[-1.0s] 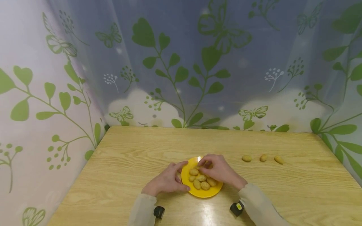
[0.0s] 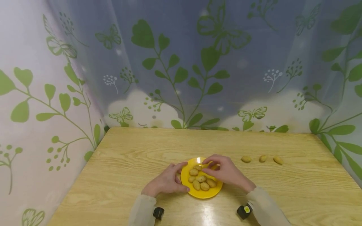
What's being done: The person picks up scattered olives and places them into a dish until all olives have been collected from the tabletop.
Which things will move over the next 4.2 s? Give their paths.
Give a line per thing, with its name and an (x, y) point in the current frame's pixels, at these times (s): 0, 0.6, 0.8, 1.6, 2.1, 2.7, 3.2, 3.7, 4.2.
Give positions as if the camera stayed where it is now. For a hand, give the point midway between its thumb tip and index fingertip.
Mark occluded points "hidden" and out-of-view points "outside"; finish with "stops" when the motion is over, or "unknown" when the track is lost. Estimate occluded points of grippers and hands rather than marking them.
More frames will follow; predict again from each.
right hand: (202, 165) (215, 163) (220, 162) (244, 159) (257, 158) (269, 155) (270, 157) stops

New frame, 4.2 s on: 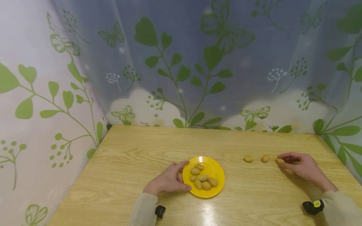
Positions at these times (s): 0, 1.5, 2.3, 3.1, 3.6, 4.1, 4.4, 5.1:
elongated yellow-green olive: (280, 161) (268, 165) (257, 167) (244, 168) (236, 169) (225, 171) (218, 171) (209, 171)
right hand: (273, 158) (262, 162) (250, 164) (240, 166) (232, 167) (221, 169) (215, 170) (207, 169)

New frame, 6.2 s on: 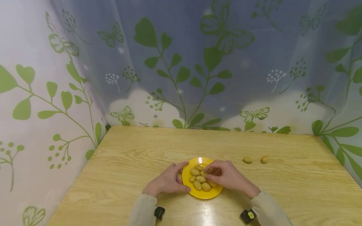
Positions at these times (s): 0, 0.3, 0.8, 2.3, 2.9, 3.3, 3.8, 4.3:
right hand: (204, 172) (208, 169) (218, 163) (243, 159) (243, 158) (242, 158) (243, 159) (242, 162)

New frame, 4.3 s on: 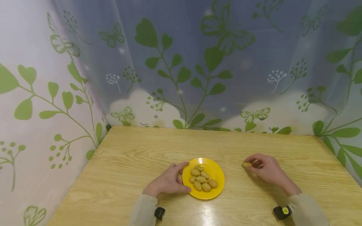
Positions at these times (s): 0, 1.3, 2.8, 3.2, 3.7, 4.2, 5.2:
plump oval yellow-green olive: (247, 164) (234, 169) (215, 175) stops
right hand: (242, 162) (231, 167) (212, 173) (211, 174) (213, 172) (220, 168) (240, 160)

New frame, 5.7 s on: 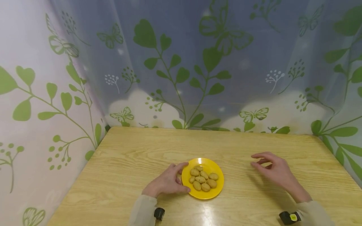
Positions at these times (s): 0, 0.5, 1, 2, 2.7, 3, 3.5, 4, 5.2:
round yellowish olive: (264, 159) (264, 159) (264, 159) (263, 159) (263, 161) (263, 162) (261, 164) (251, 165) (227, 169)
right hand: (248, 157) (255, 155) (259, 155) (257, 157) (257, 159) (257, 160) (255, 162) (248, 162) (225, 167)

